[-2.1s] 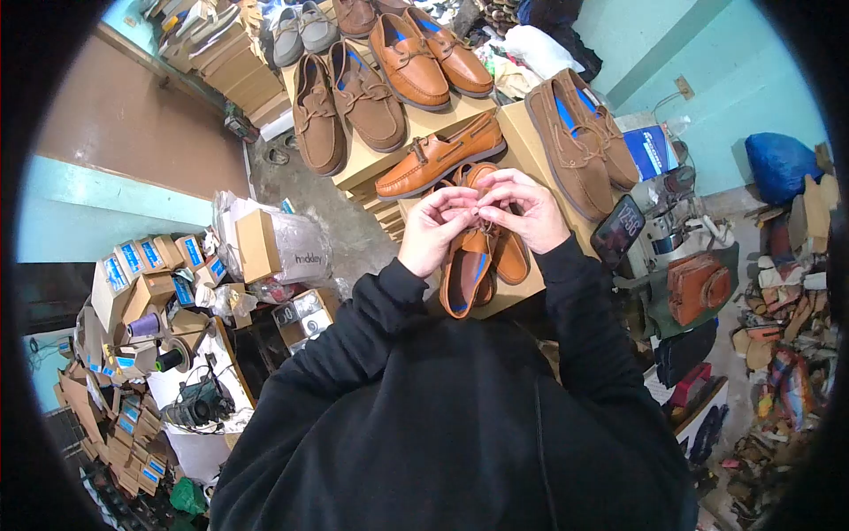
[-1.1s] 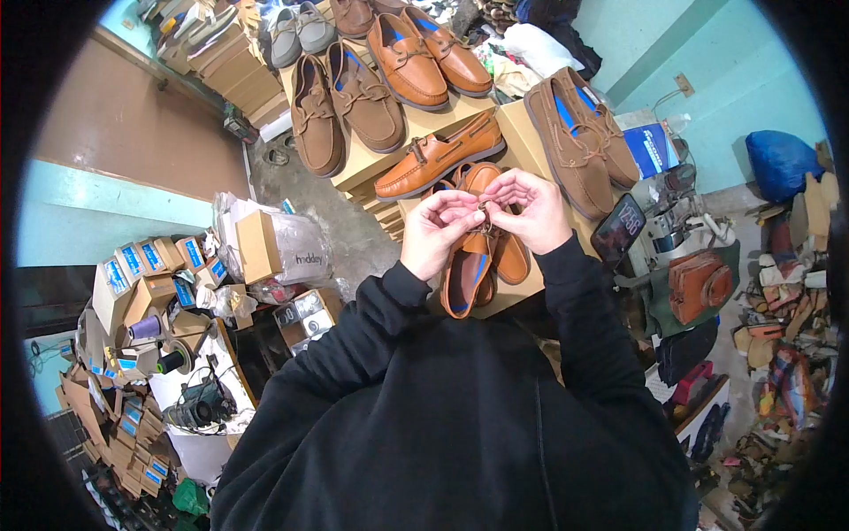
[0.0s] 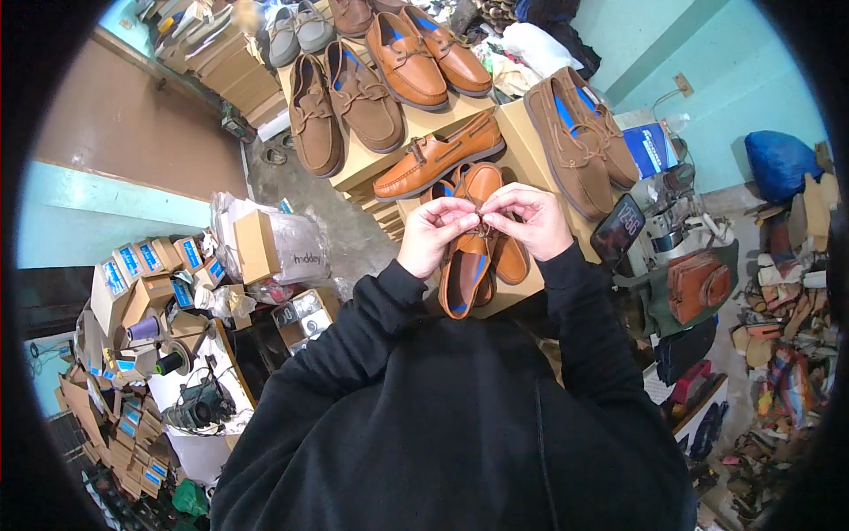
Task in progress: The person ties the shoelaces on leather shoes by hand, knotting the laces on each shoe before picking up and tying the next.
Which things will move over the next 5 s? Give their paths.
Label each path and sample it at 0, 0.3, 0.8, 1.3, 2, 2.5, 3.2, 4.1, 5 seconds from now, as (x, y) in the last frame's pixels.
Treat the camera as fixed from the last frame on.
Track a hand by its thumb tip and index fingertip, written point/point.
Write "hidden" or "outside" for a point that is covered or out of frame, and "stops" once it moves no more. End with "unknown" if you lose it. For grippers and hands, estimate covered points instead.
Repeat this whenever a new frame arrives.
right hand: (491, 220)/(485, 211) (490, 218)/(487, 212) (491, 222)/(493, 214) (490, 217)/(487, 211) (494, 218)/(489, 205) (489, 221)/(488, 204) (479, 216)/(476, 204) (479, 230)/(481, 214) (481, 205)/(478, 203)

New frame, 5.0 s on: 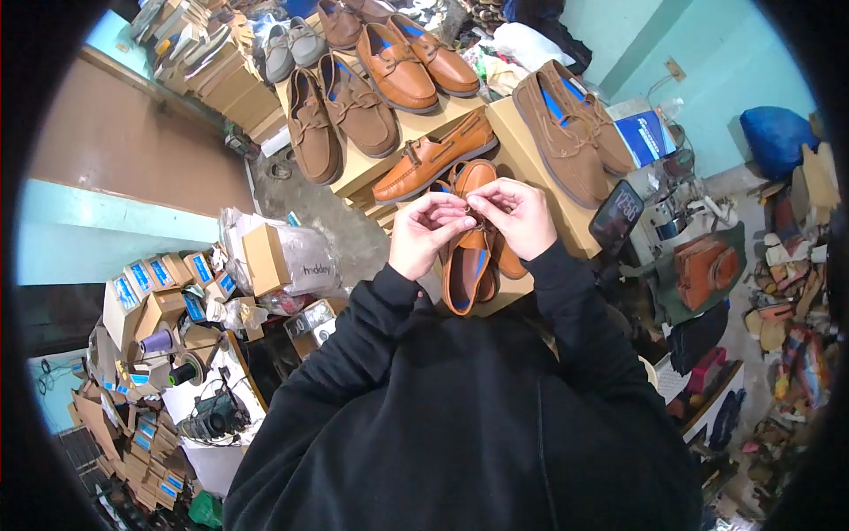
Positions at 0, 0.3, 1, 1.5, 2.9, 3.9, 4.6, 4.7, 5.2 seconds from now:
left hand: (465, 220)/(461, 203) (462, 219)/(457, 205) (458, 219)/(452, 189) (456, 226)/(454, 213) (471, 224)/(469, 215) (447, 217)/(440, 188) (468, 234)/(452, 197) (482, 248)/(460, 201) (472, 237)/(457, 192)
right hand: (475, 200)/(473, 199) (472, 199)/(472, 196) (476, 227)/(479, 214) (476, 223)/(477, 216) (481, 229)/(484, 219) (499, 212)/(499, 195) (487, 205)/(480, 178) (494, 201)/(487, 167) (531, 180)/(524, 154)

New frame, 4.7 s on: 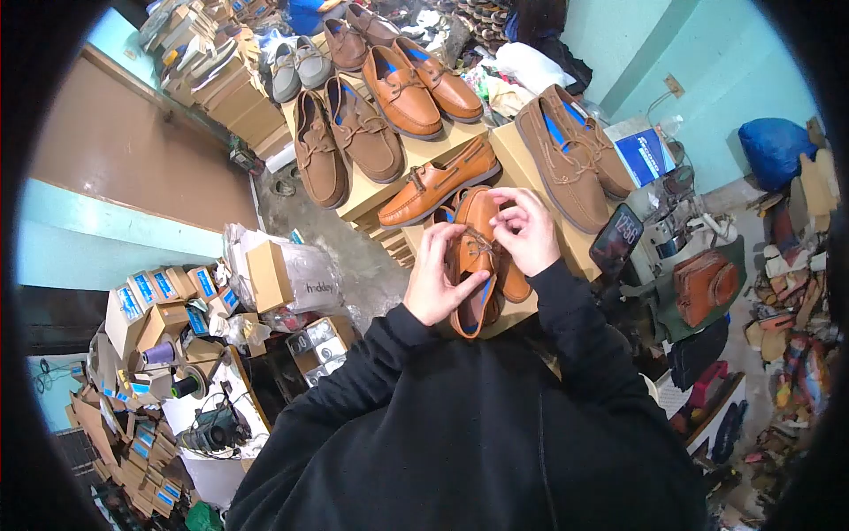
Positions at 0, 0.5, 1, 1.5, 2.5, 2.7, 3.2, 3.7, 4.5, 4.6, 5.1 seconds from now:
left hand: (485, 274)/(464, 229) (476, 263)/(461, 220) (455, 273)/(438, 247) (443, 274)/(426, 281) (464, 249)/(457, 241) (441, 212)/(438, 202) (470, 207)/(472, 231) (480, 207)/(470, 240) (468, 230)/(467, 235) (455, 242)/(454, 235) (460, 252)/(460, 234)
right hand: (497, 228)/(490, 195) (533, 208)/(527, 183) (509, 255)/(535, 223) (514, 259)/(491, 235) (476, 260)/(475, 250) (467, 257)/(468, 253) (467, 247)/(464, 244) (467, 249)/(462, 230) (470, 248)/(466, 239) stops

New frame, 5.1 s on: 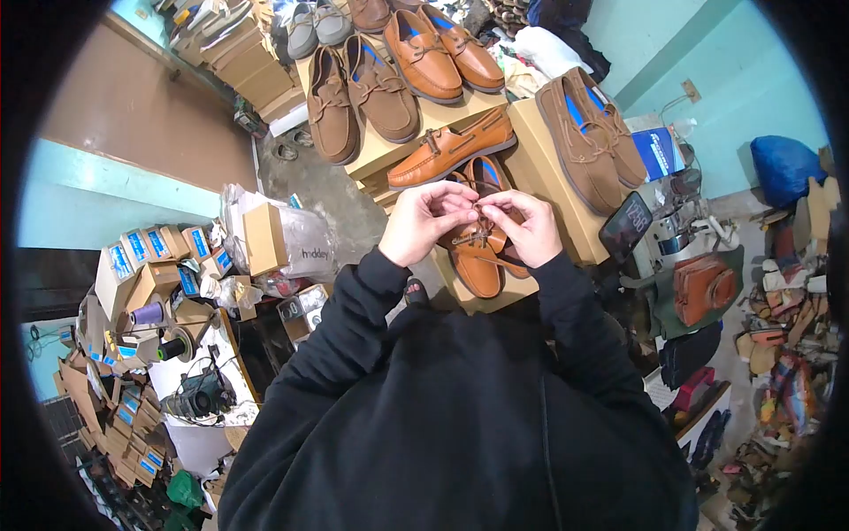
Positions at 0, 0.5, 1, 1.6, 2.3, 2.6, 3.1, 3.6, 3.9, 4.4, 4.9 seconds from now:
right hand: (487, 211)/(483, 205) (488, 219)/(483, 210) (482, 228)/(486, 217) (485, 223)/(484, 215) (485, 227)/(486, 218) (485, 223)/(489, 215) (494, 220)/(493, 211) (490, 225)/(491, 219) stops

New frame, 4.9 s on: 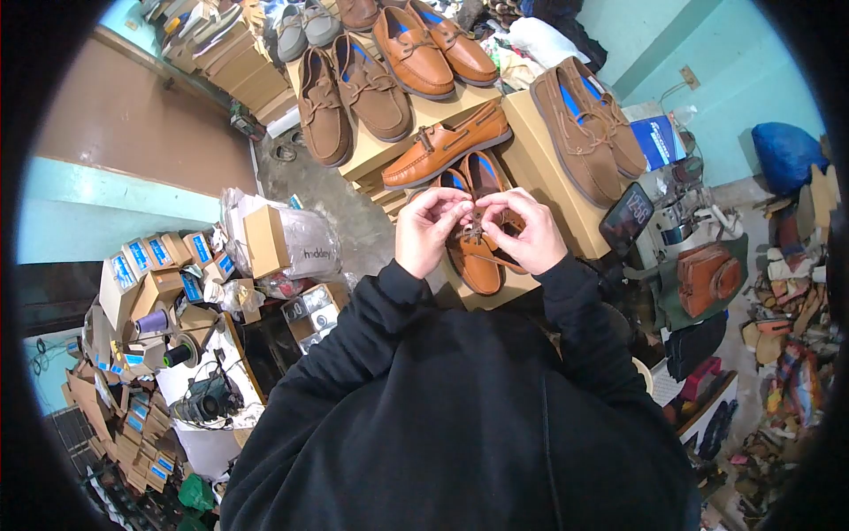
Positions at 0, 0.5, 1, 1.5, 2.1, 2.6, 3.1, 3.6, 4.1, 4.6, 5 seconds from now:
right hand: (488, 227)/(482, 205) (494, 221)/(487, 191) (489, 221)/(482, 191) (488, 223)/(484, 209) (480, 219)/(482, 214) (480, 220)/(481, 213) (501, 186)/(498, 174) (493, 219)/(485, 210) (481, 222)/(474, 218) stops

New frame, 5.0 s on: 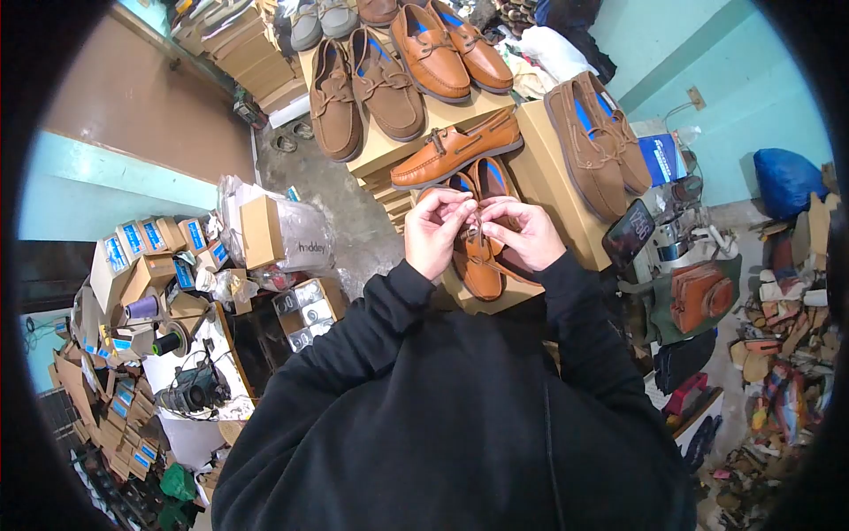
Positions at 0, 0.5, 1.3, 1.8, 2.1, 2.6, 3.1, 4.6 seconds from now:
left hand: (469, 207)/(468, 197) (473, 208)/(471, 199) (475, 218)/(474, 200) (476, 224)/(473, 218) (482, 227)/(482, 212) (470, 218)/(466, 197) (473, 220)/(468, 198) (476, 219)/(470, 166)

